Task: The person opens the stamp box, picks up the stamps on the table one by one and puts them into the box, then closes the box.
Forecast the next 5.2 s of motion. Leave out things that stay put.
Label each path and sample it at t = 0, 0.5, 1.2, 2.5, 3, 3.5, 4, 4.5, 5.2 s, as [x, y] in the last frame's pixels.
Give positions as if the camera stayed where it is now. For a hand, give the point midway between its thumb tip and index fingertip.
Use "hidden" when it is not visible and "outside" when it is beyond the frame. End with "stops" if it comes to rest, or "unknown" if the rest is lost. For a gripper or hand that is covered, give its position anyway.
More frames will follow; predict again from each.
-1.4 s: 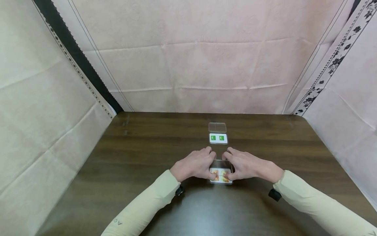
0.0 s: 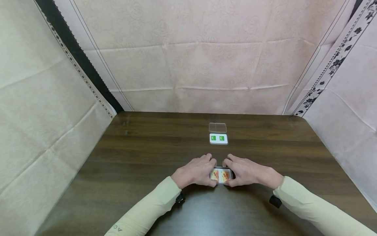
left hand: [214, 176] [215, 176] [215, 176] [214, 159] [215, 150] [211, 141] [210, 134] [208, 130] [208, 128]
right hand: [223, 176] [223, 177] [223, 177] [224, 162] [226, 151] [226, 140] [225, 133] [224, 128] [223, 125]

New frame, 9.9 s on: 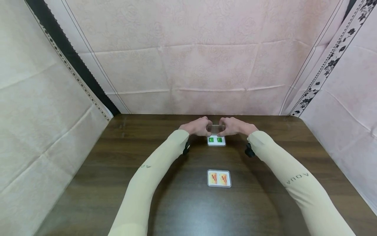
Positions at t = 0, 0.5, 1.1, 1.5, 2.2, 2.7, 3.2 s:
clear lid of the green-stamp box: [216, 129] [216, 131] [216, 133] [216, 135] [216, 138] [216, 140] hidden
left hand: [210, 131] [210, 133] [210, 135] [210, 136] stops
right hand: [217, 131] [217, 134] [217, 136] [217, 137] stops

